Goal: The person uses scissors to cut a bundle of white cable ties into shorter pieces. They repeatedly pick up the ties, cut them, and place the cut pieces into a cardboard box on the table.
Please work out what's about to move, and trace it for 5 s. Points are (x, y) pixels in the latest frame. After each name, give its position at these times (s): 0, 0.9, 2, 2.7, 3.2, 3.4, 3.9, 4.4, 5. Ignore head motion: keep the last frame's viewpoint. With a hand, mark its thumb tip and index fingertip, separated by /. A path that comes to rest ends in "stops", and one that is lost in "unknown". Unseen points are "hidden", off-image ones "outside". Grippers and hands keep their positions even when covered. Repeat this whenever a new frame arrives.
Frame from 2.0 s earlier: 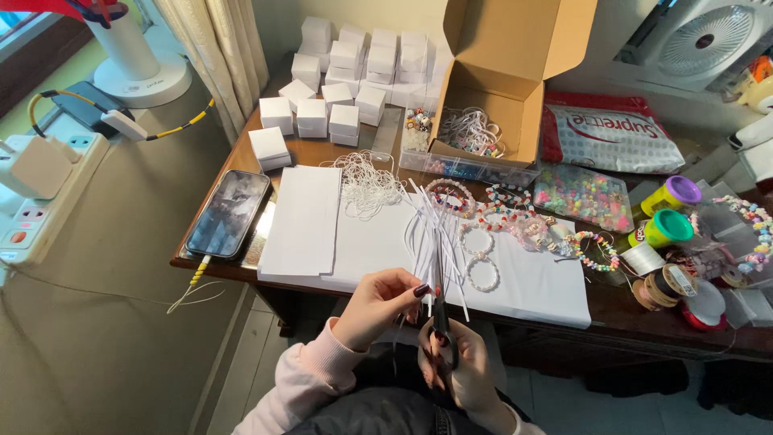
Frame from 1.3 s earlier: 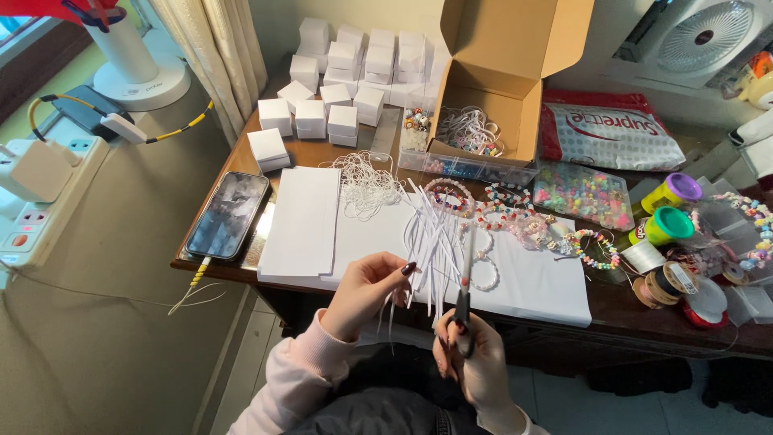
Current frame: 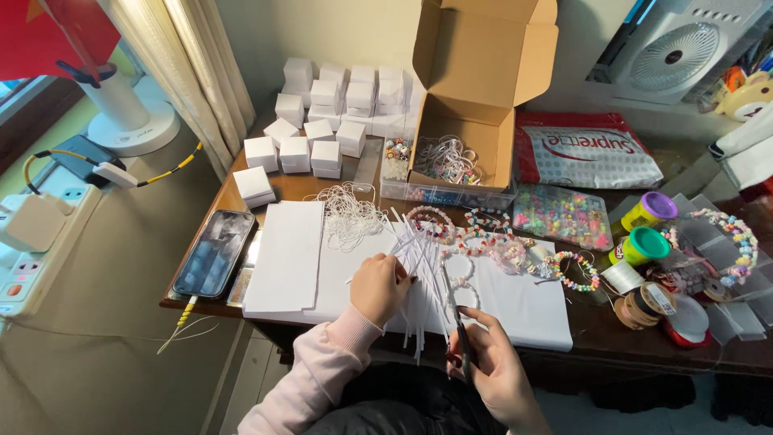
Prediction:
black-handled scissors: (460, 329) (487, 329) (448, 302) (438, 315) (468, 301) (582, 278) (487, 322) (465, 336) (464, 335)
thin white tie strip: hidden (390, 250) (415, 277) (422, 313) (430, 289) (403, 298) (409, 269) (427, 285) (422, 277)
left hand: (411, 279)/(399, 279) (378, 256)/(381, 253) (413, 276)/(417, 274) (412, 289)/(404, 292) (416, 297)/(406, 302) (403, 292)/(394, 299) (408, 267)/(408, 266) (425, 269)/(429, 272) (423, 269)/(430, 266)
right hand: (454, 351)/(459, 310) (480, 337)/(467, 312) (447, 294)/(430, 263) (440, 310)/(427, 290) (468, 307)/(461, 281) (584, 270)/(601, 248) (486, 310)/(458, 288) (461, 324)/(441, 316) (460, 321)/(438, 307)

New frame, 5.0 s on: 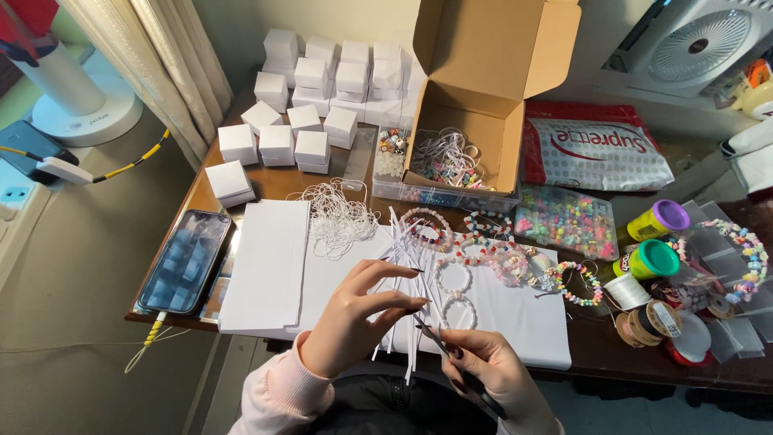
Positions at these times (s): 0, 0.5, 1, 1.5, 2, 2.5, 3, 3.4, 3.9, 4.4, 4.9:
black-handled scissors: (457, 364) (448, 356) (445, 361) (446, 363) (452, 366) (430, 345) (441, 342) (462, 352) (460, 361) (454, 365) (448, 362)
thin white tie strip: (414, 317) (421, 327) (424, 333) (422, 334) (417, 331) (401, 288) (415, 292) (419, 302) (431, 336) (419, 332) (418, 346)
left hand: (415, 306)/(423, 304) (427, 333)/(428, 326) (431, 344)/(425, 340) (425, 343)/(426, 339) (422, 336)/(417, 331) (403, 288)/(386, 302) (415, 300)/(403, 310) (401, 315)/(392, 313) (424, 327)/(420, 331) (424, 328)/(429, 317) (424, 339)/(416, 338)
right hand: (453, 349)/(430, 330) (449, 346)/(429, 316) (449, 352)/(430, 322) (453, 362)/(433, 326) (451, 362)/(432, 321) (433, 348)/(428, 299) (438, 333)/(430, 298) (458, 337)/(448, 296) (457, 363)/(438, 327) (452, 364)/(430, 328) (445, 362)/(427, 330)

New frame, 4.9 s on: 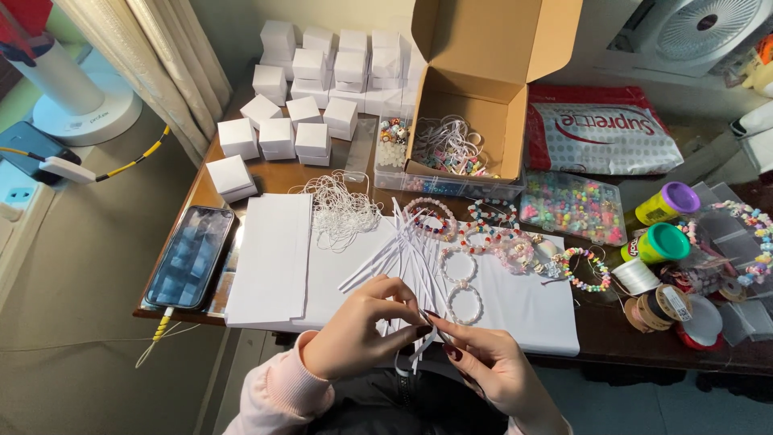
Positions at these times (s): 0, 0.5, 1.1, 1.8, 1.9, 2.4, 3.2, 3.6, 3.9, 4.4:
black-handled scissors: (452, 350) (470, 333) (546, 323) (524, 321) (521, 319) (481, 332) (451, 346) (445, 346) (441, 345) (446, 326)
thin white tie strip: (420, 336) (421, 323) (391, 259) (427, 126) hidden hidden hidden hidden hidden hidden
thin white tie strip: hidden hidden hidden hidden hidden (373, 251) (420, 288) (415, 313) (418, 319) (412, 312)
left hand: (426, 328)/(418, 327) (419, 329)/(417, 329) (395, 271)/(394, 267) (406, 124)/(419, 108) (397, 145)/(415, 133) (371, 256)/(359, 240) (406, 300)/(402, 297) (412, 313)/(408, 309) (410, 314)/(405, 317) (406, 315)/(399, 318)
right hand: (448, 351)/(430, 320) (466, 337)/(458, 306) (544, 324)/(552, 290) (527, 329)/(521, 297) (524, 327)/(519, 295) (477, 331)/(471, 297) (454, 332)/(425, 298) (440, 334)/(420, 302) (431, 333)/(412, 308) (444, 327)/(440, 298)

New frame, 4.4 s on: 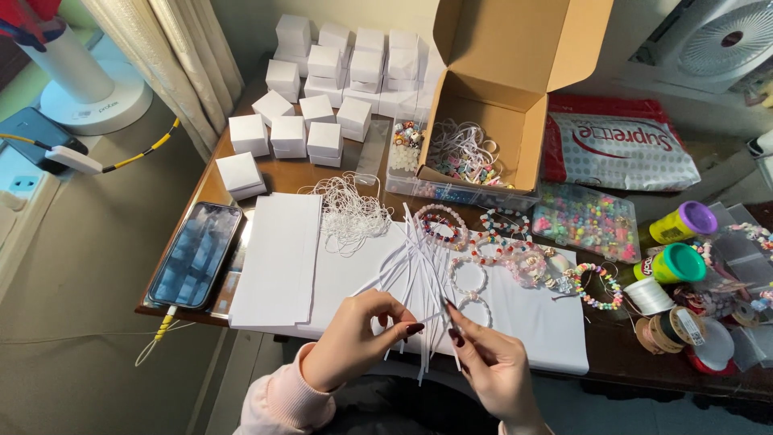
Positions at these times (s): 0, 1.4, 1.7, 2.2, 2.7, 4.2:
black-handled scissors: (457, 338) (454, 344) (466, 346) (461, 368) (436, 381) (443, 362)
thin white tie strip: (423, 323) (409, 293) (407, 287) (401, 327) (411, 349) (425, 327)
left hand: (417, 326)/(409, 328) (401, 300)/(412, 289) (394, 293)/(401, 275) (400, 306)/(404, 278) (413, 314)/(417, 273) (415, 319)/(419, 322)
right hand: (455, 340)/(451, 309) (458, 340)/(437, 313) (464, 345)/(442, 324) (467, 368)/(433, 341) (425, 367)/(397, 341) (437, 349)/(426, 318)

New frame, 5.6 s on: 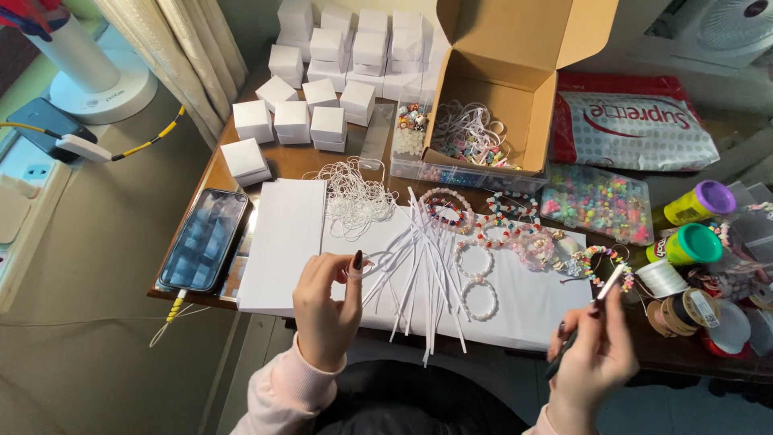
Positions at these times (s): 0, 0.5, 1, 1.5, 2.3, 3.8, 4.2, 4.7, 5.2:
black-handled scissors: (586, 319) (501, 322) (501, 324) (501, 325) (500, 328) (497, 356) (482, 358) (477, 358) (483, 336)
thin white tie strip: (364, 266) (470, 124) hidden hidden hidden hidden hidden hidden hidden
thin white tie strip: hidden hidden hidden hidden (395, 248) (464, 322) (452, 320) (453, 319) (448, 311)
left hand: (355, 262)/(361, 266) (462, 125)/(471, 124) (438, 93)/(435, 100) (430, 104)/(439, 108) (402, 237)/(392, 232) (452, 327)/(454, 305) (443, 323)/(438, 325) (444, 318)/(440, 322) (435, 319)/(427, 324)
right hand: (591, 311)/(612, 284) (502, 320)/(502, 283) (499, 323)/(497, 289) (500, 323)/(498, 289) (499, 325)/(498, 290) (493, 339)/(474, 300) (479, 344)/(459, 304) (471, 341)/(454, 304) (480, 332)/(481, 300)

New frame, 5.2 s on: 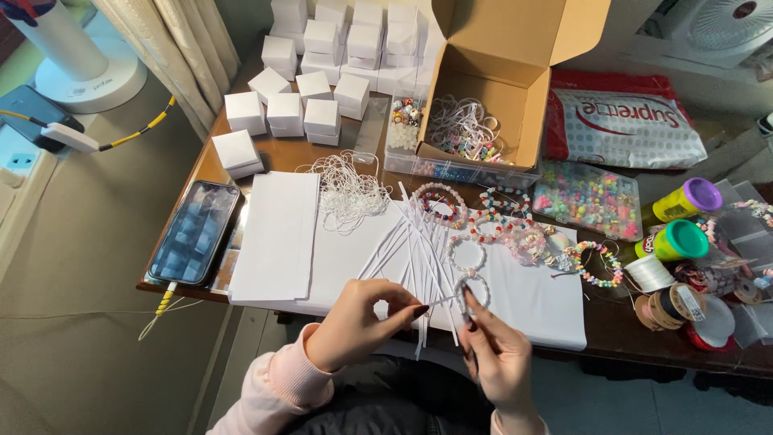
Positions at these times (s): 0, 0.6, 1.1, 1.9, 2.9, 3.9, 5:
black-handled scissors: (471, 329) (492, 343) (472, 363) (461, 356) (447, 354) (477, 374) (492, 338)
thin white tie strip: (437, 303) (412, 299) (430, 324) (439, 317) (428, 315) (418, 290) (450, 214)
left hand: (424, 311)/(416, 316) (407, 299)/(408, 297) (418, 301)/(426, 304) (436, 325)/(436, 305) (429, 319)/(422, 319) (404, 303)/(405, 303) (444, 220)/(436, 221)
right hand: (469, 325)/(470, 293) (487, 331)/(466, 297) (470, 353)/(449, 324) (459, 343)/(443, 306) (447, 346)/(428, 318) (470, 364)/(447, 318) (488, 322)/(483, 277)

